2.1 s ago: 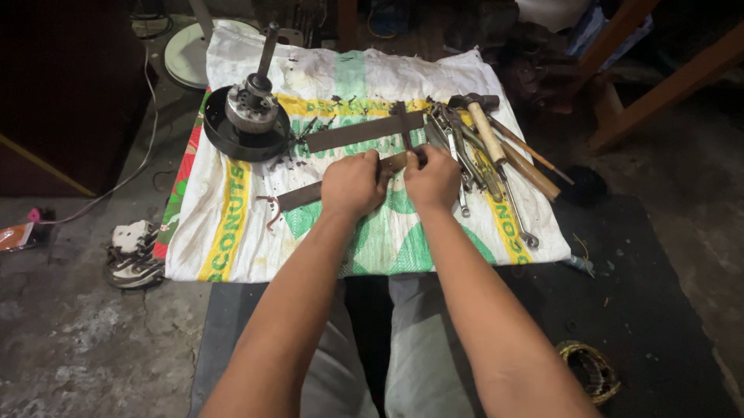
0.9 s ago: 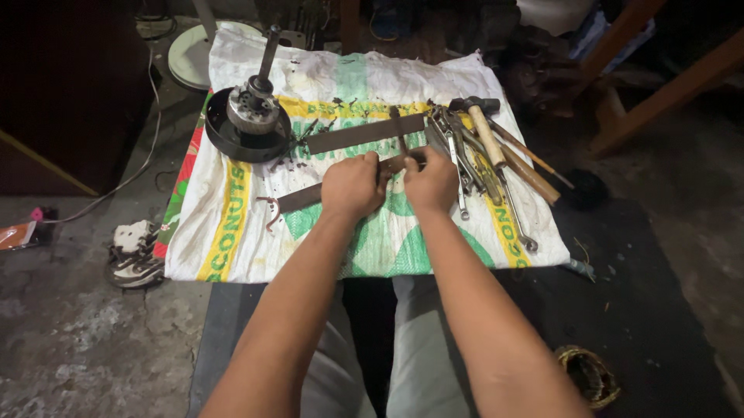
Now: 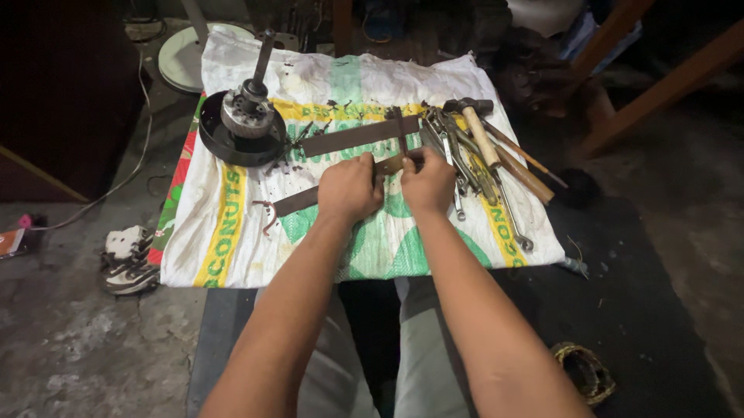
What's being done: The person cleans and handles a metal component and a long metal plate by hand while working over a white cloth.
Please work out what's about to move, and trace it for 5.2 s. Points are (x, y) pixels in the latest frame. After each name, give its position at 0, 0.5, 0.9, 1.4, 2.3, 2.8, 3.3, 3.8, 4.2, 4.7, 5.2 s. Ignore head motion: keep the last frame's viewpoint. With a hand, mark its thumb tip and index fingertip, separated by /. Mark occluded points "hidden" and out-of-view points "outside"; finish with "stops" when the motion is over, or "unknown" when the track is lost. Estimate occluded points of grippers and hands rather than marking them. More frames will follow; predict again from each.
short dark narrow metal bar: (402, 136) (394, 131) (387, 134) (400, 132) (370, 142) (373, 145) (394, 134) (402, 132) (406, 129) (376, 137) (378, 143)
left hand: (379, 176)/(365, 172) (377, 183)/(365, 169) (375, 179)/(363, 167) (374, 177)/(363, 167) (372, 179)/(367, 166) (375, 180)/(367, 168) (376, 182)/(367, 172) (377, 181)/(366, 173) (377, 183)/(366, 172) (386, 169)/(372, 155) (369, 154)/(359, 156)
right hand: (404, 159)/(410, 156) (400, 160)/(406, 155) (396, 162)/(401, 152) (401, 159)/(407, 152) (387, 167)/(389, 159) (385, 172)/(387, 162) (399, 158)/(406, 154) (401, 157)/(406, 151) (408, 154)/(415, 151) (391, 165)/(392, 155) (394, 168)/(395, 151)

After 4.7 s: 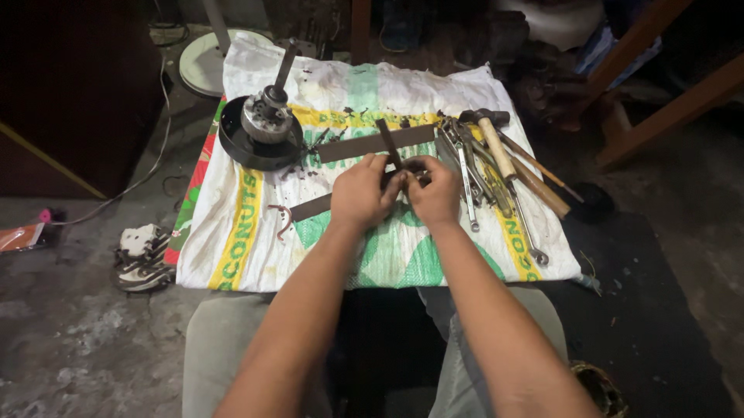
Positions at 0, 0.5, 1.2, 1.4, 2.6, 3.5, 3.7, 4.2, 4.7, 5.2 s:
long rusty flat metal plate: (358, 190) (355, 193) (357, 191) (360, 184) (426, 168) (427, 120) (400, 167) (398, 178) (396, 171) (406, 148)
short dark narrow metal bar: (391, 145) (393, 151) (368, 136) (364, 129) (391, 132) (373, 158) (363, 158) (367, 163) (366, 160) (371, 153)
left hand: (400, 177)/(387, 163) (383, 162)/(373, 163) (379, 166)/(356, 151) (380, 161)/(356, 148) (389, 140)/(384, 137) (370, 166)/(364, 164) (365, 163)/(357, 165) (367, 165)/(358, 169) (364, 163)/(357, 163) (366, 163)/(360, 163)
right hand: (405, 174)/(407, 163) (408, 176)/(409, 159) (411, 173)/(427, 146) (414, 170)/(430, 159) (447, 165)/(438, 151) (425, 119)/(426, 96) (397, 161)/(388, 139) (396, 175)/(387, 157) (389, 164)/(385, 151) (400, 147)/(405, 129)

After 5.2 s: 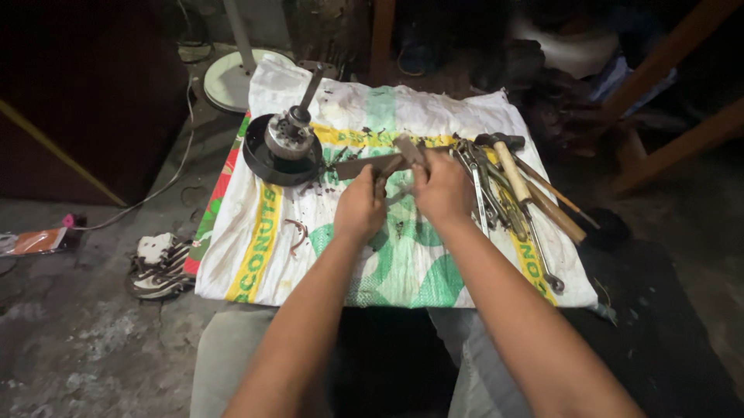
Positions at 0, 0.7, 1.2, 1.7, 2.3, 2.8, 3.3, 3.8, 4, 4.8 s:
long rusty flat metal plate: (422, 166) (399, 195) (406, 199) (417, 222) (412, 215) (409, 218) (411, 198) (409, 198) (421, 196) (409, 197)
short dark narrow metal bar: (387, 170) (384, 160) (450, 152) (412, 211) (426, 204) (436, 199) (448, 194) (444, 188) (400, 196) (442, 190)
left hand: (382, 179)/(376, 178) (376, 174)/(373, 168) (388, 184)/(372, 172) (383, 200)/(387, 177) (380, 204)/(379, 189) (367, 216)/(370, 197) (381, 209)/(382, 196) (380, 208)/(374, 186) (376, 207)/(373, 184) (377, 208)/(372, 196)
right hand: (416, 165)/(421, 148) (388, 165)/(386, 163) (442, 148)/(444, 138) (410, 217)/(405, 212) (423, 208)/(417, 199) (433, 204)/(432, 194) (452, 198)/(444, 189) (437, 188)/(436, 187) (393, 206)/(390, 201) (425, 193)/(435, 193)

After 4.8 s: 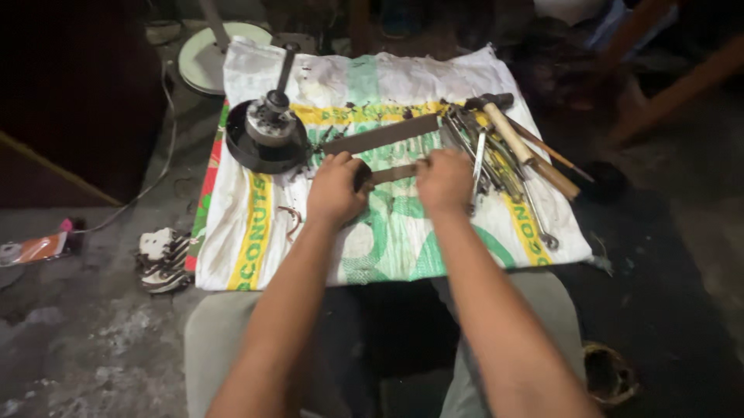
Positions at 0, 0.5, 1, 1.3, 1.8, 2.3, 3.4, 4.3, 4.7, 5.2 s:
short dark narrow metal bar: (432, 163) (425, 160) (404, 170) (428, 166) (406, 173) (429, 166) (409, 170) (428, 163) (437, 163) (440, 156)
left hand: (368, 187)/(362, 176) (367, 188)/(365, 175) (376, 191)/(365, 176) (379, 191)/(362, 180) (374, 190)/(369, 179) (373, 188)/(369, 180) (369, 192)/(367, 177) (381, 188)/(369, 178) stops
right hand: (415, 167)/(425, 166) (405, 178)/(413, 174) (402, 191)/(396, 175) (426, 175)/(417, 168) (404, 186)/(402, 178) (404, 192)/(415, 171) (396, 203)/(405, 178) (415, 187)/(430, 169) (413, 188)/(431, 175) (419, 179)/(442, 158)

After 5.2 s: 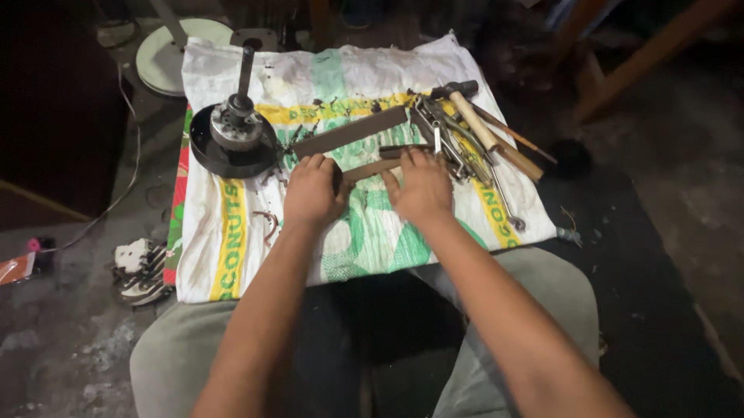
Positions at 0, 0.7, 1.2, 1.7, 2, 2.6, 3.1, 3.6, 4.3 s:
short dark narrow metal bar: (406, 151) (374, 169) (402, 154) (416, 152) (392, 165) (402, 163) (368, 175) (384, 175) (398, 158)
right hand: (387, 175)/(408, 153) (377, 187)/(382, 166) (410, 166)/(412, 146) (415, 178)/(418, 170) (407, 178)/(412, 159) (385, 181)/(393, 168) (361, 191)/(367, 169) (377, 184)/(382, 178) (390, 171)/(394, 161)

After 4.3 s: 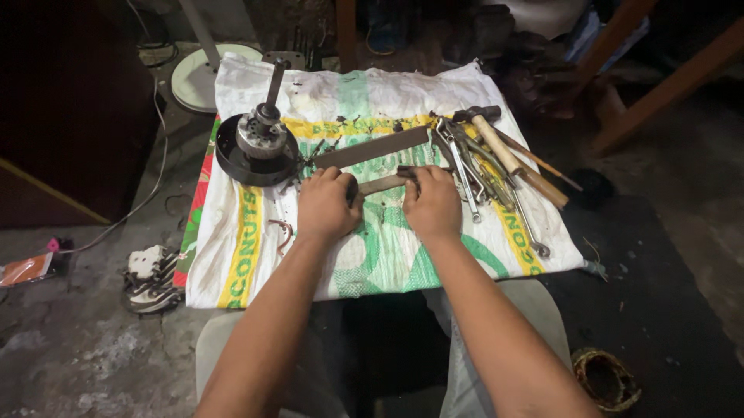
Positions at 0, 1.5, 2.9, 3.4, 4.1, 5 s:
short dark narrow metal bar: (418, 172) (386, 186) (383, 181) (400, 174) (423, 169) hidden
left hand: (360, 196)/(350, 190) (360, 195)/(352, 190) (360, 193)/(351, 185) (363, 200)/(374, 180) stops
right hand: (410, 184)/(414, 175) (389, 190)/(392, 187) (381, 188)/(384, 181) (394, 179)/(404, 174) (414, 168)/(414, 170) (412, 178)/(406, 175)

